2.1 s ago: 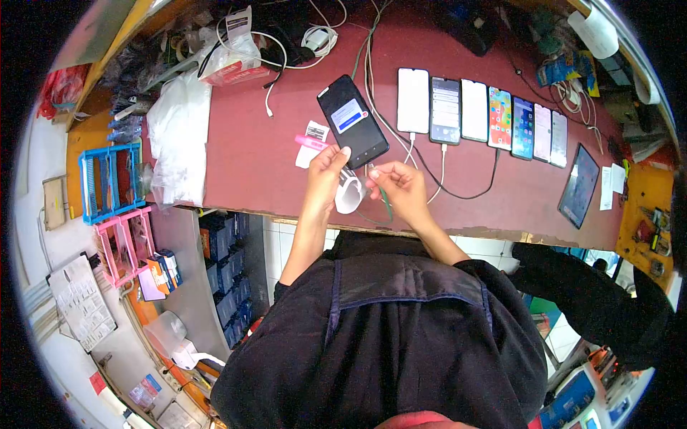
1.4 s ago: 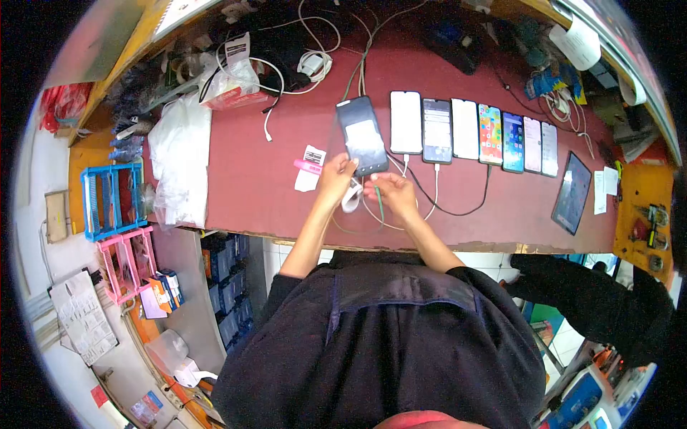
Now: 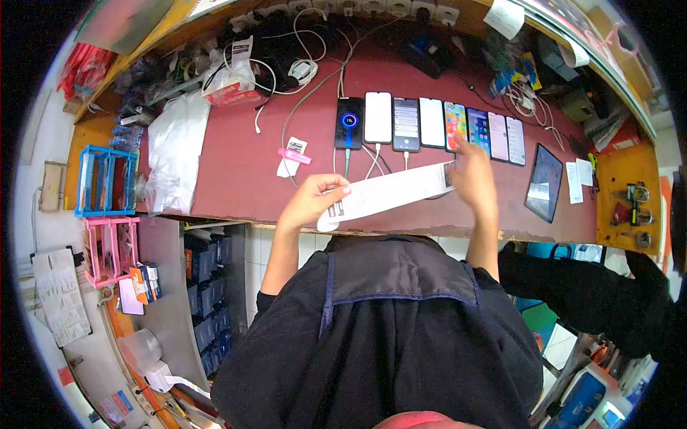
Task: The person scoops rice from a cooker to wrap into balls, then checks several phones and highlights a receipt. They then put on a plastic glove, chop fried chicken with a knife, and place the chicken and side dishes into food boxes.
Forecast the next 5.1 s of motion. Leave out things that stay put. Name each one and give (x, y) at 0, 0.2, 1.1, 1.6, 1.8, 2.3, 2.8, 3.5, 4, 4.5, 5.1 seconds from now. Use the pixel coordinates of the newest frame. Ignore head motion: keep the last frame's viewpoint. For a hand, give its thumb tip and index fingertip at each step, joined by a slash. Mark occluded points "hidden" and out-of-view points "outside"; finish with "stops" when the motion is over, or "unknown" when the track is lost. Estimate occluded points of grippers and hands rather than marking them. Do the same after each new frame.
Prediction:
long paper receipt: (386, 193) (370, 212) (479, 169) (576, 75) (550, 39) (469, 126) (372, 155) (242, 200) (235, 170) (295, 155) (310, 153)
pink highlighter: (294, 157) (294, 157) (294, 157) (294, 157) (294, 157) (294, 157) (294, 157) (303, 147) (309, 141) (315, 153) (334, 152)
left hand: (351, 190)/(351, 193) (375, 193)/(372, 197) (443, 139)/(441, 146) (593, 76)/(582, 45) (579, 59)/(562, 35) (475, 110)/(471, 74) (374, 171)/(338, 151) (242, 225)/(217, 189) (229, 182)/(216, 153) (291, 164)/(291, 139) (307, 170)/(316, 146)
right hand: (450, 153)/(456, 127) (383, 200)/(382, 184) (545, 196)/(548, 193) (609, 81)/(610, 70) (601, 65)/(612, 68) (593, 63)/(600, 61) (369, 142)/(369, 104) (283, 158)/(280, 146) (309, 142)/(303, 130) (314, 153)/(313, 136) (323, 147)/(329, 141)

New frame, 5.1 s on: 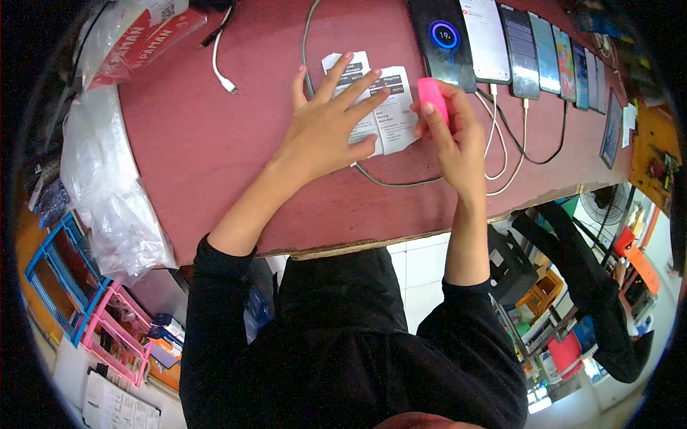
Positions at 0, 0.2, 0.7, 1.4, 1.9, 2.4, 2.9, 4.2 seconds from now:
long paper receipt: (352, 97) (350, 85) (350, 85) (350, 85) (350, 85) (350, 85) (350, 85) (363, 120)
pink highlighter: (433, 104) (435, 89) (421, 136) (421, 150) (418, 154) (428, 143) (397, 145) (462, 154)
pink highlighter cap: (428, 86) (426, 72) (401, 21) stops
left hand: (373, 143)/(386, 91) (388, 142)/(389, 91) (387, 140)/(384, 84) (386, 139)/(383, 81) (384, 141)/(383, 82) (379, 143)/(384, 81) (363, 132)/(375, 70) (374, 133)/(369, 73)
right hand: (422, 101)/(424, 84) (419, 79)/(427, 67) (411, 135)/(418, 104) (397, 128)/(410, 128) (403, 132)/(412, 131) (420, 130)/(429, 125) (371, 128)/(388, 120) (457, 138)/(468, 134)

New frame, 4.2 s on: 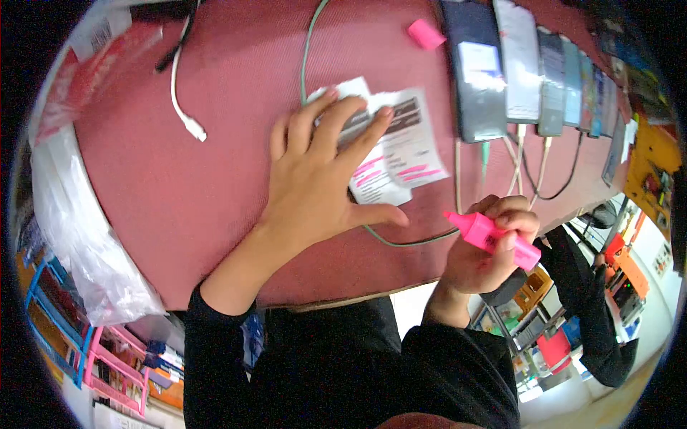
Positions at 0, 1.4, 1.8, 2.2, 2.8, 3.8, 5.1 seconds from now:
long paper receipt: (370, 166) (401, 149) (415, 218) (380, 410) outside outside hidden
short paper receipt: (411, 139) (414, 130) (430, 207) (358, 421) outside outside hidden
pink highlighter: (494, 238) (367, 11) (367, 11) (367, 11) hidden hidden hidden
left hand: (389, 195)/(386, 117) (408, 134)/(371, 81) (443, 268)/(414, 249) outside outside outside unknown
right hand: (495, 226)/(505, 215) (485, 133)/(515, 77) (486, 252)/(500, 176) outside outside outside unknown

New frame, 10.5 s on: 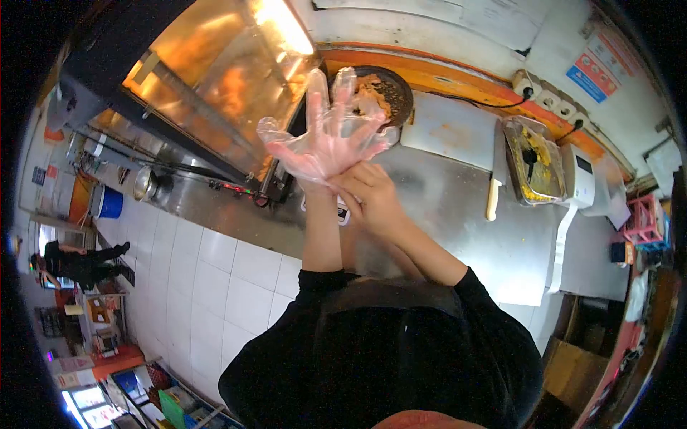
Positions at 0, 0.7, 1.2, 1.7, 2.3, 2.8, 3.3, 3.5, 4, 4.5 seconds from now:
white-handled kitchen knife: (497, 175) (499, 168) (522, 128) (499, 115) (490, 104) (426, 92) (412, 89) (409, 83) (392, 67) (400, 69)
fried chicken piece: hidden (365, 94) (365, 94) (365, 94) (353, 76) (340, 93) (344, 95) (348, 98) (356, 105) (358, 104)
left hand: (268, 137)/(320, 84) (268, 145)/(307, 111) (266, 157)/(295, 137) (306, 130)/(308, 124) (352, 84)/(358, 73) (328, 82)/(341, 80) (335, 83)/(347, 82) (338, 86)/(349, 86) (349, 91)/(359, 95) (352, 90)/(363, 94)
right hand: (341, 189)/(337, 179) (485, 192)/(505, 187) (537, 104)/(546, 99) (522, 62)/(522, 67) (517, 65)/(520, 79) (511, 62)/(502, 79) (490, 52)/(484, 71) (482, 47)/(476, 65) (451, 42)/(453, 60) (480, 58)/(478, 68)

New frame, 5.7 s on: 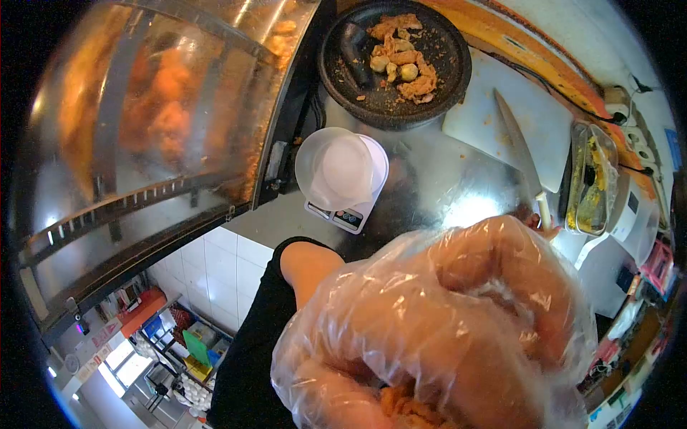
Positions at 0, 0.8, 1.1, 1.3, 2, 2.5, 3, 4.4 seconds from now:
white-handled kitchen knife: (523, 156) (525, 182) (512, 180) (507, 178) (532, 171) (522, 143) stops
fried chicken piece: (413, 410) hidden hidden hidden (397, 105) (375, 62) (354, 25) hidden
left hand: outside (429, 76)/(426, 70) (455, 95)/(450, 88) (449, 93)/(444, 80) (377, 49)/(350, 34) (409, 107)/(391, 89) outside/(367, 10) (405, 66)/(395, 66)
right hand: (559, 226)/(547, 213) (577, 239)/(568, 227) (582, 245)/(574, 233) (581, 244)/(573, 233) (574, 237)/(564, 218) (517, 211)/(517, 205) (512, 271)/(516, 259) (540, 299)/(541, 286)

